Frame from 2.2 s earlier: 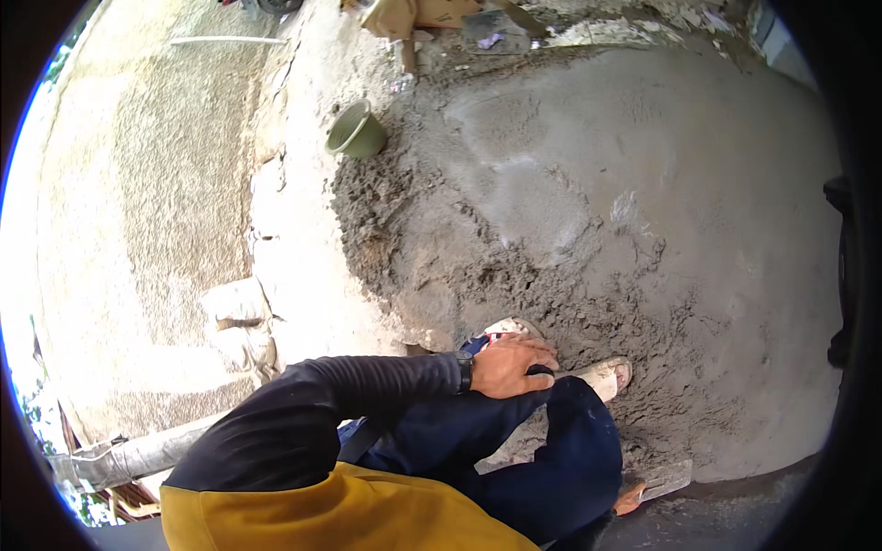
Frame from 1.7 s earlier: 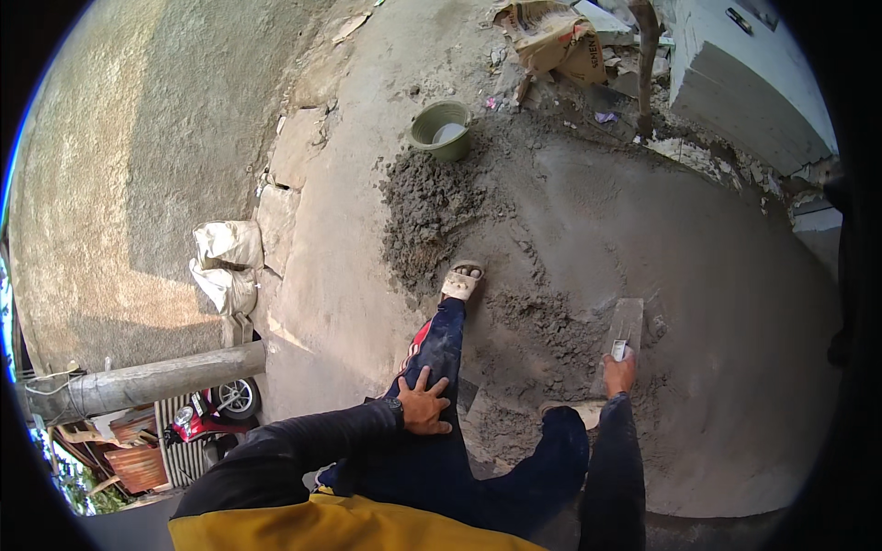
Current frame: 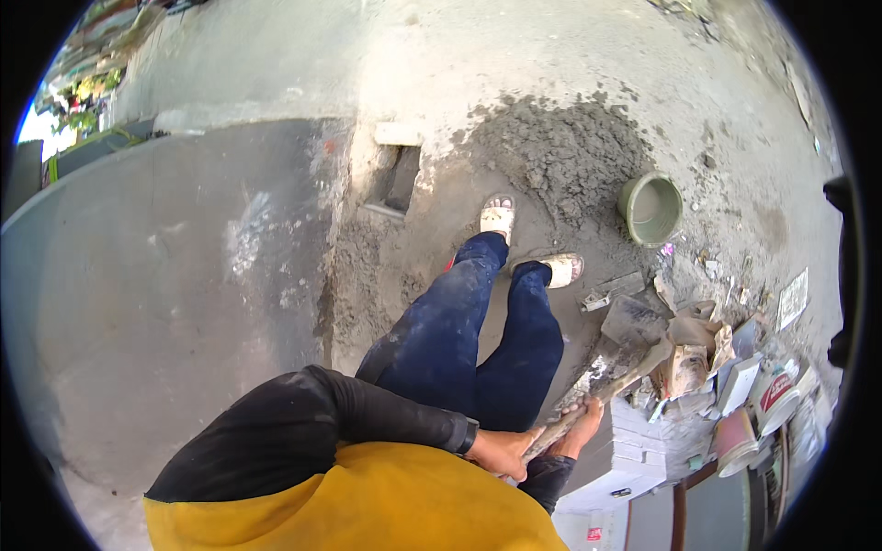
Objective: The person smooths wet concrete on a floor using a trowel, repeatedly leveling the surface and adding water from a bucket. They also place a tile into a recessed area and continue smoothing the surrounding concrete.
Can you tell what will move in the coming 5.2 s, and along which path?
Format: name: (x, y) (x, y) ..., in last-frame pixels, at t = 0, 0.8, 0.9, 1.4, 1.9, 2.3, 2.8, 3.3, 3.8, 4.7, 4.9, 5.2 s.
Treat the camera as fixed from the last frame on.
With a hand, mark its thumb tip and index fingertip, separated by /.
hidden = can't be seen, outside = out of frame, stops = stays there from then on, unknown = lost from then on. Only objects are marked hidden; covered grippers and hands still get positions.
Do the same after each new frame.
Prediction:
hoe with wooden handle: (593, 404) (587, 223) (587, 222) (618, 176) (409, 314) (520, 232) (640, 169) (598, 226) (595, 219) (573, 157) (570, 188) (577, 185)
left hand: (532, 474)/(547, 428) (577, 270)/(576, 269) (579, 276)/(574, 273) (533, 272)/(532, 243) (315, 426)/(307, 417) (431, 357)/(425, 341) (599, 254)/(586, 242) (582, 281)/(572, 279) (506, 328)/(496, 289) (535, 257)/(522, 245) (552, 264)/(541, 262) (548, 260)/(542, 252)
right hand: (592, 394)/(589, 394) (564, 174)/(568, 181) (560, 183)/(564, 189) (578, 120)/(580, 135) (381, 273)/(383, 281) (488, 171)/(490, 182) (625, 111)/(621, 128) (586, 182)/(586, 197) (575, 145)/(577, 161) (539, 100)/(545, 115) (534, 139)/(544, 150) (539, 155)/(545, 163)

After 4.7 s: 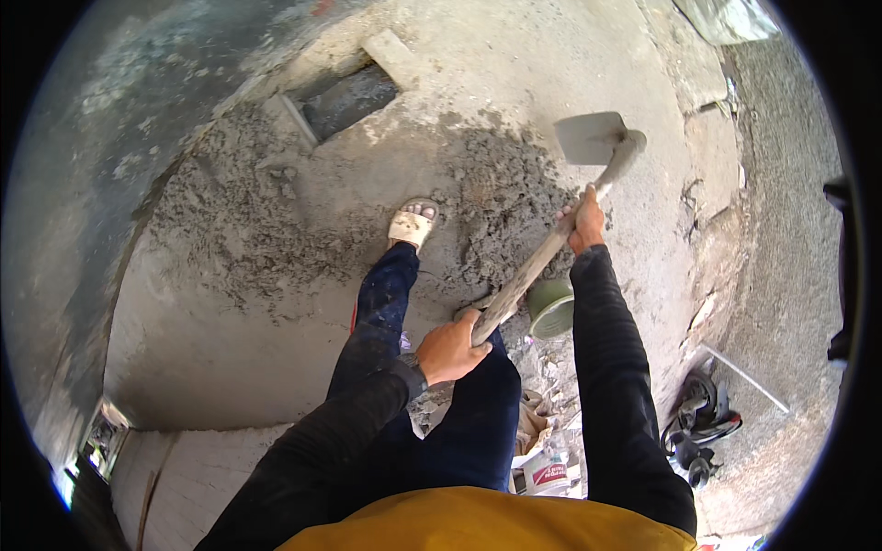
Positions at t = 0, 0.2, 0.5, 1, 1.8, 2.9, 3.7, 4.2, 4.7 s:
rectangular metal trowel: (443, 343) (443, 343) (443, 343) (443, 343) (443, 343) (443, 343) (352, 320) (182, 123) (216, 97)
hoe with wooden handle: (554, 245) (524, 264) (536, 274) (406, 320) (632, 214) (642, 197) stops
left hand: (484, 348)/(469, 315) (499, 368)/(477, 346) (524, 391)/(501, 354) (300, 458)/(294, 410) (428, 455)/(432, 412) (342, 347)/(371, 285) (341, 360)/(380, 328) (320, 330)/(362, 304) (246, 265)/(271, 234)
right hand: (588, 185)/(575, 197) (541, 202)/(536, 216) (528, 216)/(526, 227) (440, 222)/(440, 236) (623, 205)/(622, 211) (448, 389)/(447, 388) (360, 313)/(343, 305) (187, 128)/(184, 96) (216, 98)/(221, 65)

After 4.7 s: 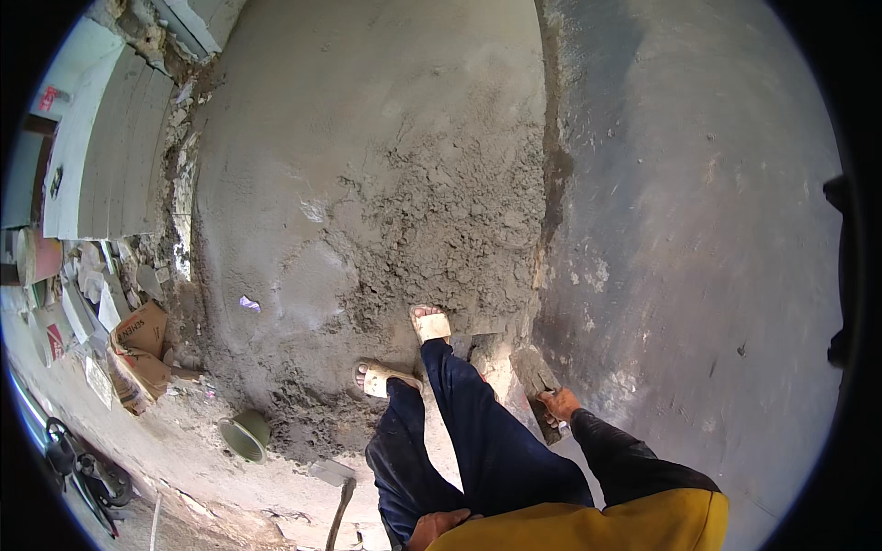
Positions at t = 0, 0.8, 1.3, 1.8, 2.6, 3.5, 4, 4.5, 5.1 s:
rectangular metal trowel: (539, 393) (554, 365) (551, 306) (530, 300) (543, 356) (565, 331) (546, 306) (512, 261) (553, 218)
green plastic bucket: (247, 435) (247, 435) (247, 435) (247, 435) (245, 418) (462, 172) (458, 181) (351, 239) (357, 193)
left hand: (474, 521)/(470, 510) (487, 508)/(483, 497) (516, 479)/(499, 490) (303, 437)/(301, 435) (262, 440)/(267, 436) (447, 204)/(427, 177) (439, 205)/(431, 210) (333, 257)/(330, 262) (340, 215)/(337, 215)
right hand: (538, 395)/(547, 410) (549, 371)/(561, 370) (549, 318)/(551, 320) (534, 306)/(549, 300) (550, 380)/(556, 376) (564, 342)/(565, 350) (550, 309)/(554, 320) (513, 248)/(518, 256) (535, 221)/(544, 227)

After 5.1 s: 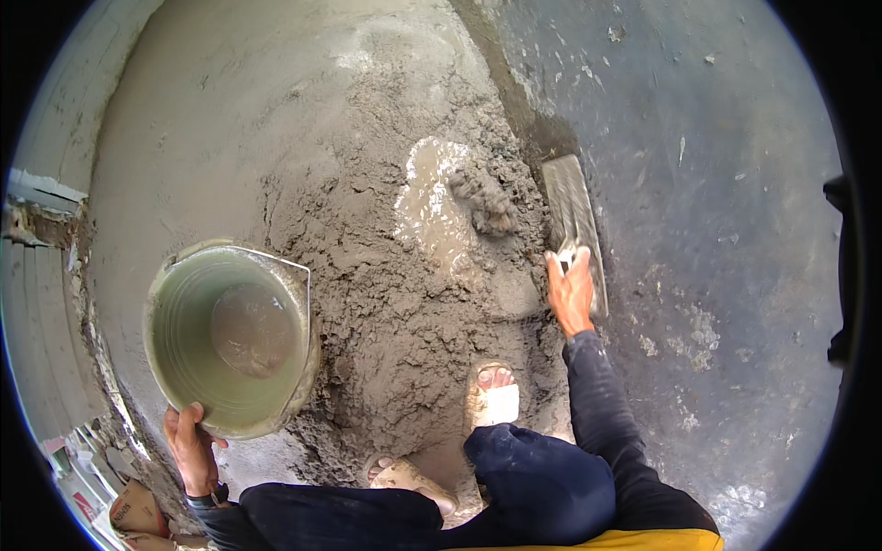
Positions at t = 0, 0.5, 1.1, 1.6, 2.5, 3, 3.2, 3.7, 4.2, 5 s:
rectangular metal trowel: (573, 237) (518, 225) (518, 196) (460, 202) (451, 371) (450, 192) (461, 187) (494, 156) (467, 144) (463, 126)
green plastic bucket: (232, 339) (232, 352) (223, 359) (229, 344) (207, 384) (199, 373) (204, 359) (212, 361) (230, 352) (226, 365)
left hand: (192, 405)/(196, 401) (192, 416)/(195, 416) (188, 425)/(191, 424) (189, 410)/(193, 409) (184, 448)/(188, 451) (177, 445)/(179, 443) (176, 432)/(179, 432) (182, 432)/(182, 430) (192, 422)/(190, 416) (193, 433)/(192, 428)
right hand: (547, 258)/(565, 260) (497, 248)/(515, 245) (514, 186)/(514, 199) (470, 214)/(482, 224) (451, 373)/(472, 353) (464, 181)/(476, 196) (473, 187)/(494, 188) (500, 152)/(507, 169) (475, 133)/(489, 140) (465, 113)/(471, 131)

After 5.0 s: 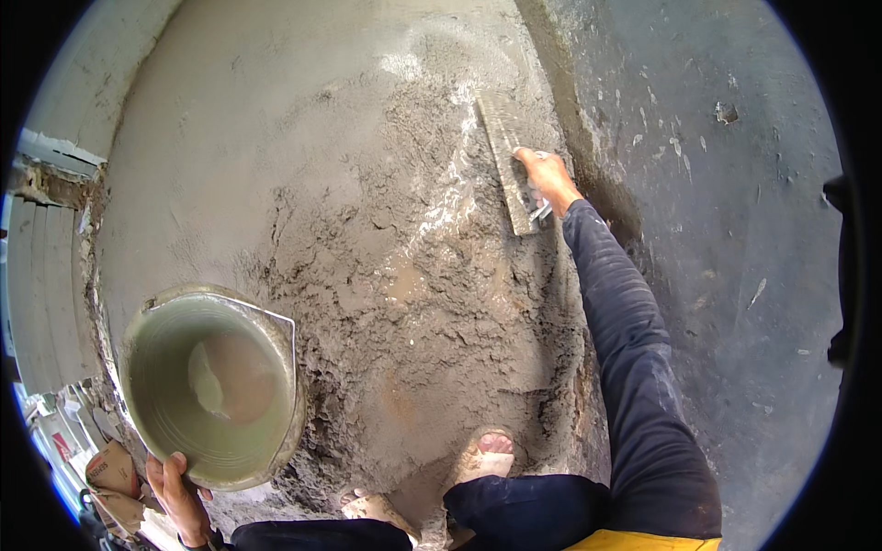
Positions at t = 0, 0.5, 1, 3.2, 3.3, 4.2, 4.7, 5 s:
rectangular metal trowel: (513, 165) (518, 151) (479, 159) (490, 301) (482, 300) (559, 211) (495, 286) (555, 356)
green plastic bucket: (214, 388) (211, 372) (220, 394) (226, 466) (223, 464) (208, 405) (202, 383) (199, 338)
left hand: (174, 453)/(173, 445) (170, 445)/(171, 442) (178, 459)/(179, 451) (196, 506)/(202, 492) (194, 507)/(202, 498) (174, 464)/(186, 471) (161, 442)/(163, 438) (148, 408)/(153, 413)
right hand: (518, 151)/(521, 172) (518, 147)/(534, 152) (478, 150)/(482, 166) (497, 325)/(508, 315) (499, 326)/(510, 312) (564, 208)/(562, 220) (509, 290)/(513, 300) (550, 368)/(554, 370)

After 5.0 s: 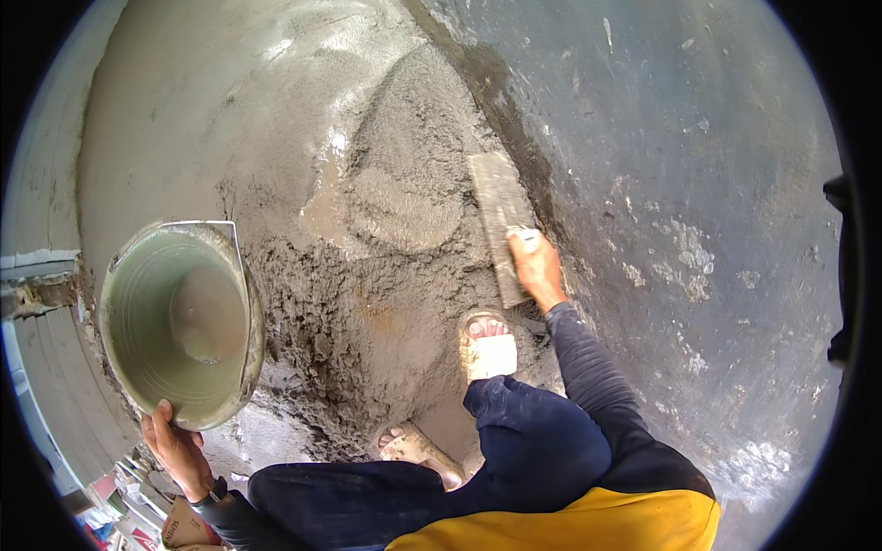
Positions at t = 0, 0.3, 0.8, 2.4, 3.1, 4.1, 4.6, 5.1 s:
rectangular metal trowel: (504, 227) (484, 193) (553, 284) (412, 267) (503, 204) (453, 96) (407, 122) (389, 277)
green plastic bucket: (182, 325) (205, 286) (244, 235) (231, 338) (221, 354) (213, 371) (215, 375) (186, 360)
left hand: (158, 402)/(164, 407) (170, 365)/(174, 367) (198, 304)/(203, 315) (193, 402)/(195, 401) (185, 422)/(186, 419) (184, 441)/(182, 433) (182, 440)/(182, 434) (159, 432)/(163, 432)
right hand: (503, 238)/(513, 243) (491, 200)/(496, 211) (562, 304)/(566, 304) (422, 296)/(437, 284) (496, 210)/(508, 216) (456, 84)/(477, 89) (411, 107)/(433, 107) (396, 273)/(412, 253)

